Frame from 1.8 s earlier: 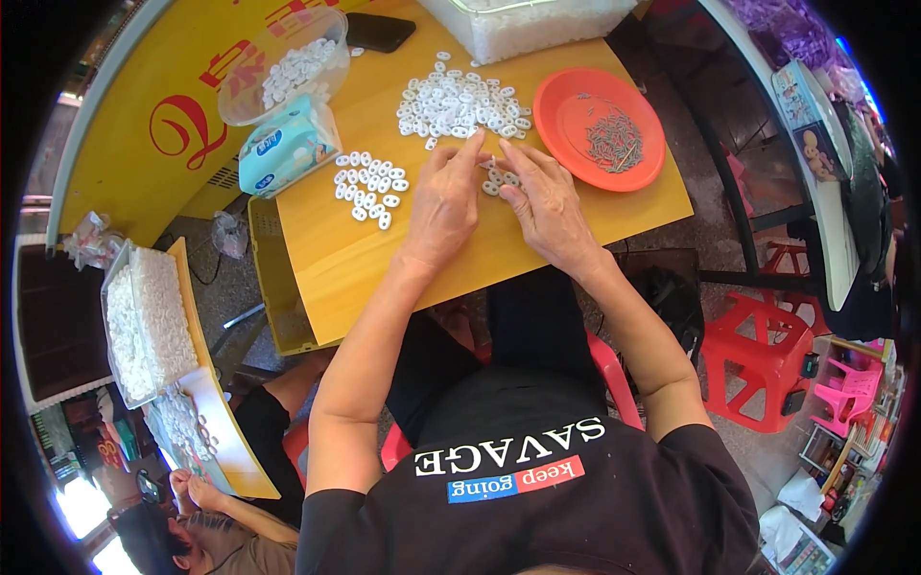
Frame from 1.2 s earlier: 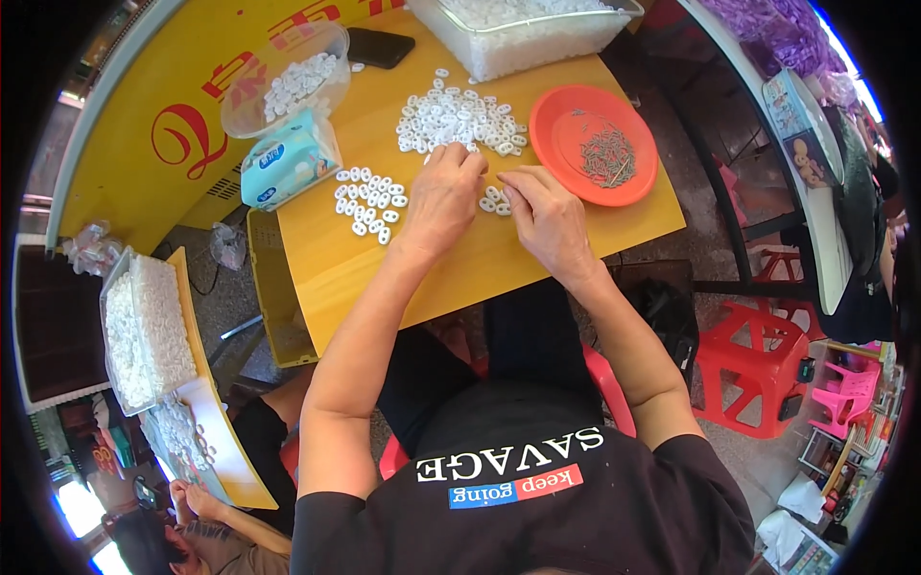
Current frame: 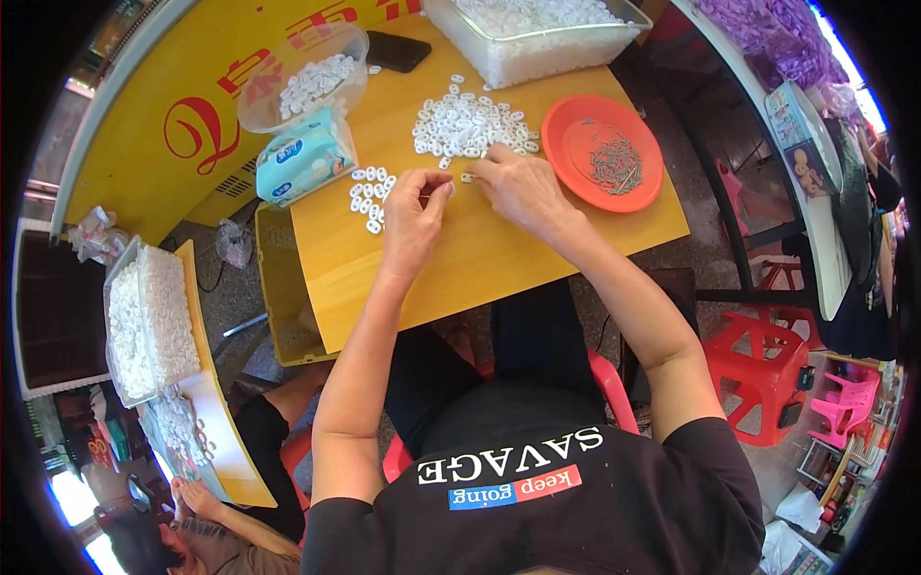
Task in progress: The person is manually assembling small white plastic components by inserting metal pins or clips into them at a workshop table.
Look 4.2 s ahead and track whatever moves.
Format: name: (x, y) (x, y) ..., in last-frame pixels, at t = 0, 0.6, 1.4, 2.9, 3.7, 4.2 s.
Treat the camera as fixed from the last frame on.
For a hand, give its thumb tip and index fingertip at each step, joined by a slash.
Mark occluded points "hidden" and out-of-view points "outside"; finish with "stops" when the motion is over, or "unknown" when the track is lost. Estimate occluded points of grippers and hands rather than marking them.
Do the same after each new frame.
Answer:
large bunch of white oval pieces: (371, 197) (371, 197) (387, 199) (405, 234) (410, 220) (385, 197)
small bunch of white oval pieces: (508, 202) (508, 202) (485, 212) hidden hidden hidden
left hand: (449, 185)/(446, 178) (473, 174)/(474, 166) (372, 209)/(365, 191) (397, 208)/(395, 183) (426, 254)/(382, 190) (407, 216)/(374, 171)
right hand: (485, 178)/(483, 171) (519, 217)/(517, 185) (507, 247)/(505, 202) (394, 209)/(401, 170) (444, 224)/(437, 189) (364, 208)/(379, 162)

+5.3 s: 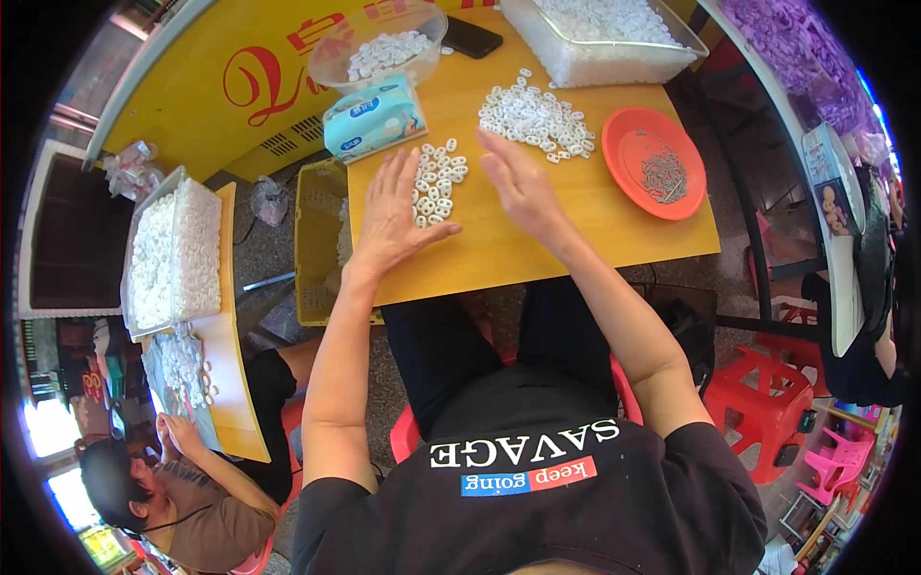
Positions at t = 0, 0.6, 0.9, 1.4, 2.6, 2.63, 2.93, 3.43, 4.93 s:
large bunch of white oval pieces: (436, 183) (442, 168) (432, 160) (430, 175) stops
white oval plastic piece: hidden hidden hidden (505, 178) (543, 224) (543, 226) (541, 230) (537, 223) (535, 232)
small metal pin: hidden hidden hidden hidden hidden hidden hidden (649, 135) (542, 233)
left hand: (455, 225)/(412, 149) (452, 181)/(427, 137) (466, 197)/(452, 158) (490, 197)/(500, 201) (537, 226)/(539, 221) (537, 226)/(539, 222) (535, 232)/(537, 227) (533, 222)/(534, 221) (530, 236)/(531, 233)
right hand: (485, 160)/(483, 132) (496, 150)/(495, 142) (520, 148)/(514, 146) (514, 179)/(512, 174) (662, 165)/(662, 161) (664, 163)/(664, 159) (657, 155)/(656, 148) (658, 142)/(659, 139) (551, 224)/(546, 224)

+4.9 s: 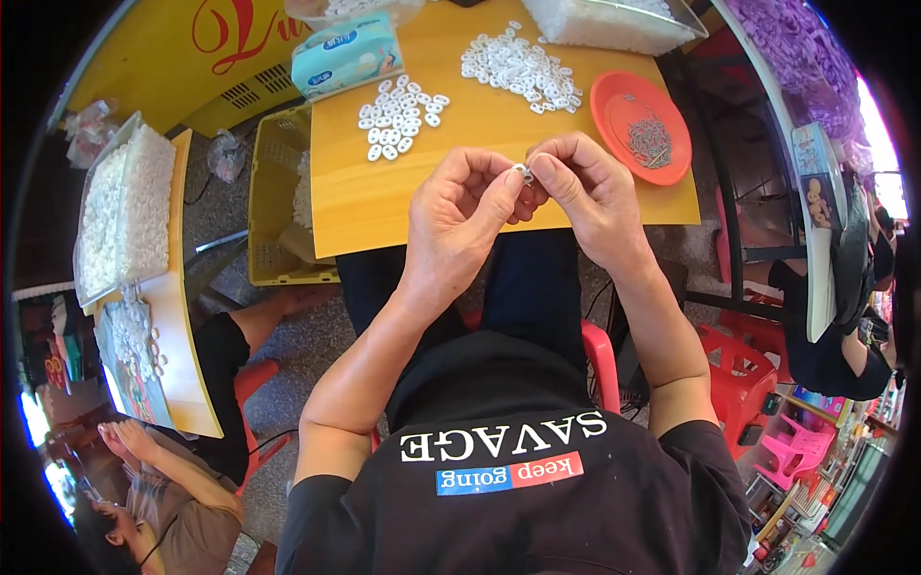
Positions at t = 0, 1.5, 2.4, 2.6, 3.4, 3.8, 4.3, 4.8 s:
white oval plastic piece: (521, 171) (507, 162) (466, 159) (465, 162) (462, 162) (467, 163) stops
small metal pin: (528, 174) (515, 169) (475, 160) stops
left hand: (515, 175)/(515, 173) (503, 163)/(502, 168) (464, 162)/(463, 165) (460, 165)/(461, 165) (457, 164)/(458, 165) (462, 165)/(463, 166) stops
right hand: (540, 164)/(532, 165) (520, 159)/(529, 158) (536, 116)/(534, 115) (540, 96)/(545, 94) (541, 98)/(544, 95) (536, 100)/(536, 94) (535, 95)/(530, 87) (533, 96)/(531, 88)

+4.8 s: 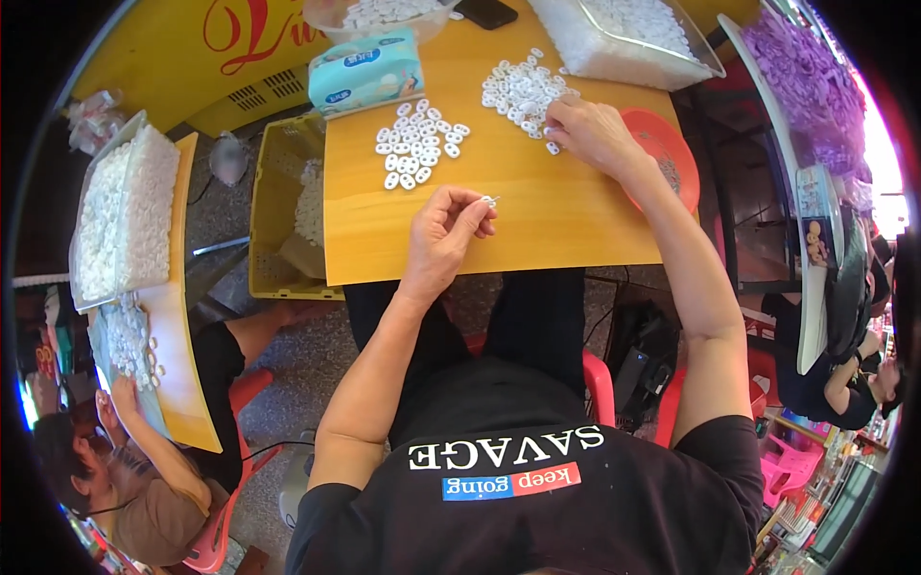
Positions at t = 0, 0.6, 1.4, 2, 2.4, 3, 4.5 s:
white oval plastic piece: (488, 201) (480, 193) (497, 206) (498, 201) (488, 212) (459, 218) (541, 193)
white oval plastic cap: hidden (502, 178) (507, 193) (503, 195) (488, 208) (457, 216) hidden
left hand: (483, 205)/(484, 204) (476, 194)/(478, 196) (495, 207)/(494, 207) (494, 203)/(495, 208) (477, 211)/(500, 195) (455, 220)/(472, 205) (528, 205)/(537, 189)
right hand: (553, 129)/(552, 120) (513, 180)/(503, 175) (520, 201)/(511, 188) (513, 206)/(508, 190) (508, 213)/(501, 177) (485, 234)/(479, 173) (553, 188)/(549, 199)

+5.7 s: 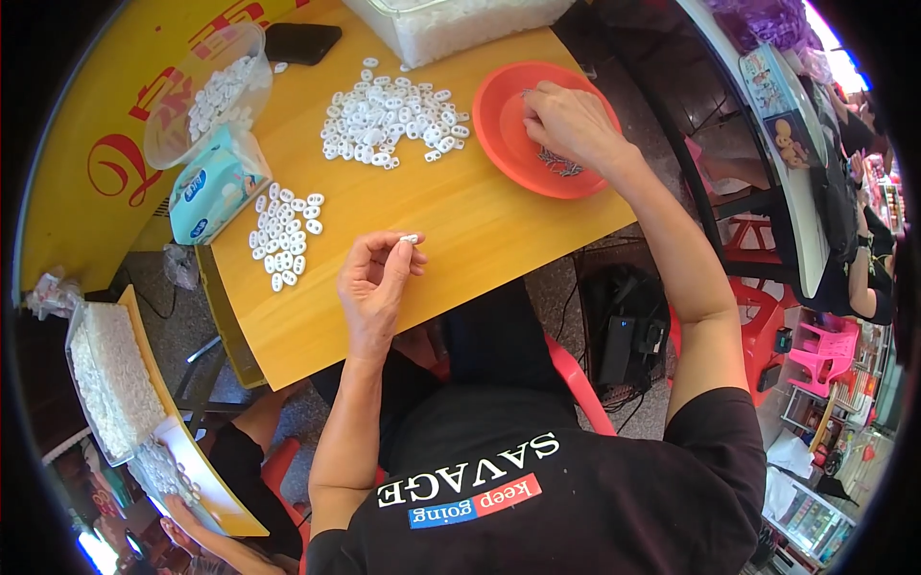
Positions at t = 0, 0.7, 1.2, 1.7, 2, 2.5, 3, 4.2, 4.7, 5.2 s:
white oval plastic piece: (410, 239) (406, 241) (404, 271) (398, 272) (425, 248) (451, 219) (446, 213) (412, 253) (407, 268) (393, 248)
small metal pin: hidden hidden (416, 257) (408, 269) (449, 206) hidden hidden (424, 252) (419, 266) (412, 265)
left hand: (405, 244)/(404, 236) (398, 247)/(399, 237) (398, 281)/(397, 268) (395, 283)/(393, 270) (419, 257)/(416, 245) (448, 224)/(442, 215) (440, 217)/(437, 209) (405, 261)/(406, 253) (402, 278)/(402, 268) (393, 256)/(395, 254)
right hand: (537, 118)/(542, 113) (513, 134)/(495, 128) (425, 237)/(413, 241) (418, 241)/(407, 247) (468, 183)/(448, 194) (578, 93)/(560, 93) (566, 92)/(546, 84) (426, 230)/(420, 238) (422, 247)/(419, 255) (403, 238)/(406, 249)

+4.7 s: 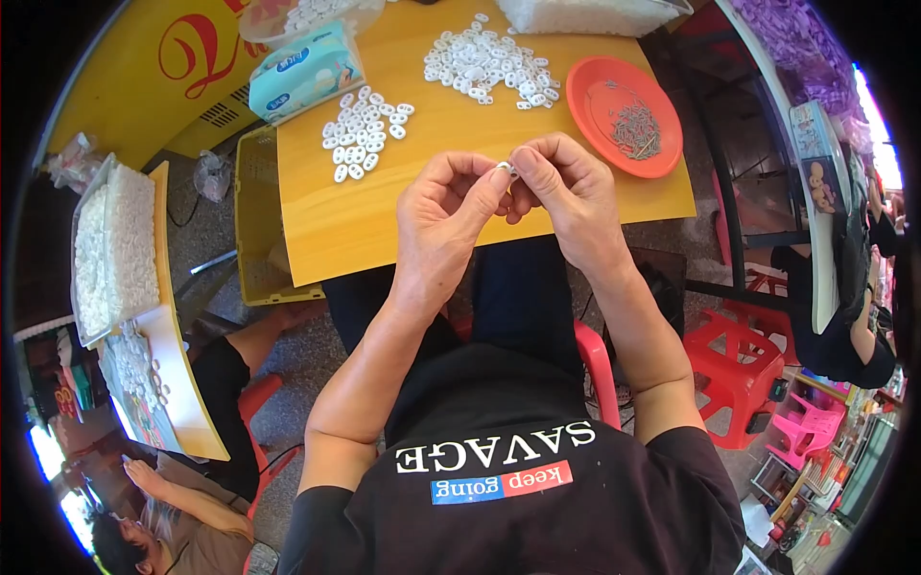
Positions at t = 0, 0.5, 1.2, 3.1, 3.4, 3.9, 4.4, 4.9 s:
white oval plastic piece: (505, 168) (483, 160) (484, 168) (438, 173) (444, 179) (440, 180) (434, 173) (443, 177)
small metal pin: (512, 174) (503, 173) (491, 172) (447, 172) (452, 175) (449, 175) (441, 170) (451, 172)
white oval plastic cap: hidden hidden hidden hidden (478, 91) (491, 106) (487, 141) (475, 155)
left hand: (500, 172)/(497, 169) (483, 165)/(482, 167) (478, 169)/(478, 173) (435, 175)/(435, 177) (437, 182)/(437, 180) (436, 184)/(436, 181) (427, 176)/(429, 175) (438, 179)/(438, 178)
right hand: (524, 154)/(512, 166) (496, 153)/(493, 166) (493, 161)/(504, 159) (512, 43)/(507, 40) (483, 96)/(486, 87) (499, 106)/(504, 104) (494, 144)/(498, 136) (485, 164)/(475, 151)

